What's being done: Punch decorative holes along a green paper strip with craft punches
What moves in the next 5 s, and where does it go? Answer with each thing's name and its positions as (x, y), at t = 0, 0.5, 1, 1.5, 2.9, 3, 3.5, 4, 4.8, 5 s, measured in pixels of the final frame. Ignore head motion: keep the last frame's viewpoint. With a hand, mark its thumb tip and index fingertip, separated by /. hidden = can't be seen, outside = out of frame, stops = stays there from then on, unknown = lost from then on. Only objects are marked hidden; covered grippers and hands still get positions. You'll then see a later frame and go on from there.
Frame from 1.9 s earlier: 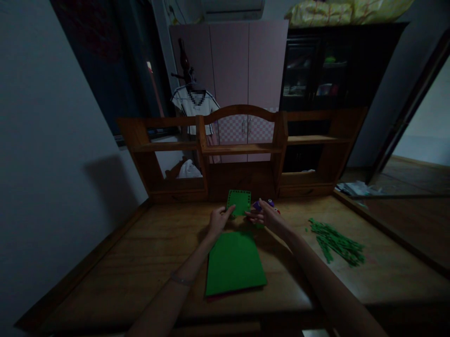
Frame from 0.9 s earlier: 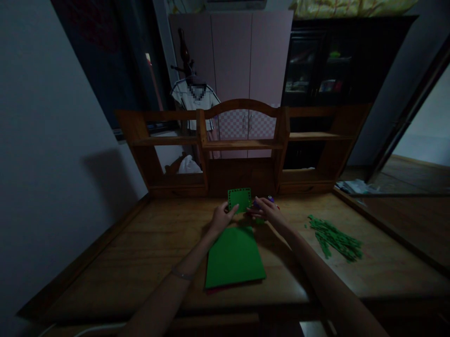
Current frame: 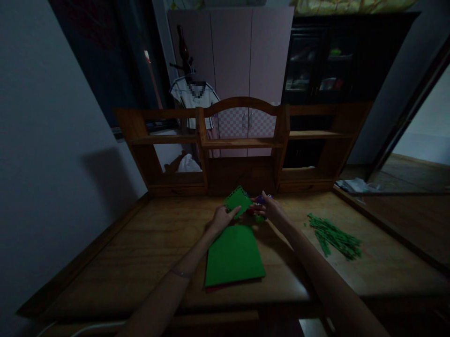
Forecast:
small green paper with punched border: (238, 201) (236, 198) (235, 197) (219, 193) (228, 192) (229, 192) (233, 194) (233, 195) stops
purple craft punch: (261, 199) (264, 199) (269, 199) (267, 201) (242, 216) stops
red craft punch: hidden (257, 207) (257, 207) (257, 207) (257, 207) (257, 207) (257, 208) (257, 209) (258, 196) (256, 198)
left hand: (240, 208)/(239, 209) (237, 205)/(235, 211) (236, 203)/(234, 210) (223, 197)/(223, 206) (230, 199)/(229, 211) (231, 199)/(229, 211) (234, 201)/(232, 211) (235, 202)/(234, 207) (239, 204)/(238, 207) (239, 205)/(239, 205)
right hand: (263, 194)/(258, 199) (270, 190)/(259, 201) (272, 191)/(266, 204) (270, 194)/(266, 205) (256, 207)/(254, 200) (257, 207)/(257, 203) (257, 210)/(257, 207) (256, 211)/(257, 210) (259, 200)/(258, 195) (256, 203)/(255, 196)

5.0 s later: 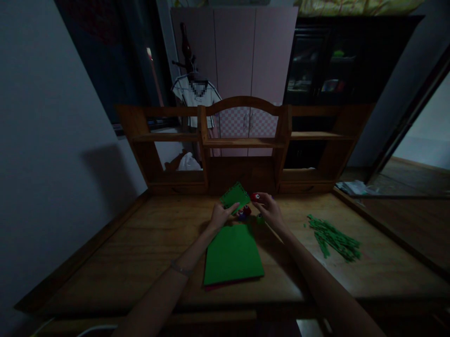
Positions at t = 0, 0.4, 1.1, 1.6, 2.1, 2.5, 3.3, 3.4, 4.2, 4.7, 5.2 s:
right hand: (256, 202)/(255, 196) (256, 203)/(254, 197) (253, 207)/(253, 200) (252, 208)/(252, 202) (252, 207)/(253, 201) (252, 208)/(252, 201) (254, 206)/(253, 200) (254, 205)/(253, 200) (254, 205)/(253, 200) (253, 208)/(253, 201) (251, 213)/(251, 203)

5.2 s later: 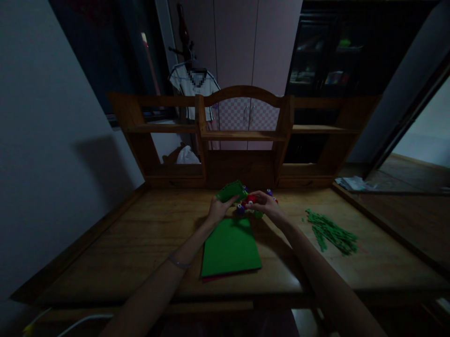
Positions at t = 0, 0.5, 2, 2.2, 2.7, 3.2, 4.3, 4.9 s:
left hand: (238, 197)/(236, 194) (237, 196)/(235, 197) (239, 201)/(237, 201) (240, 201)/(237, 200) (240, 202)/(237, 203) (240, 202)/(235, 207) (241, 203)/(239, 205) (243, 203)/(241, 202)

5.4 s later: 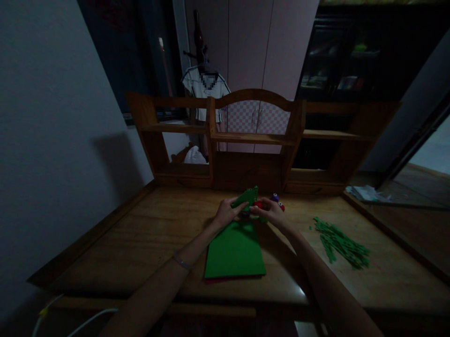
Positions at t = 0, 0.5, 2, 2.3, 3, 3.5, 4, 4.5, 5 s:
red craft punch: (258, 205) (258, 206) (260, 207) (261, 204) (267, 201) (263, 204) stops
right hand: (254, 209)/(253, 205) (253, 209)/(251, 206) (255, 211)/(253, 208) (258, 207)/(256, 205) (268, 193)/(263, 198) stops

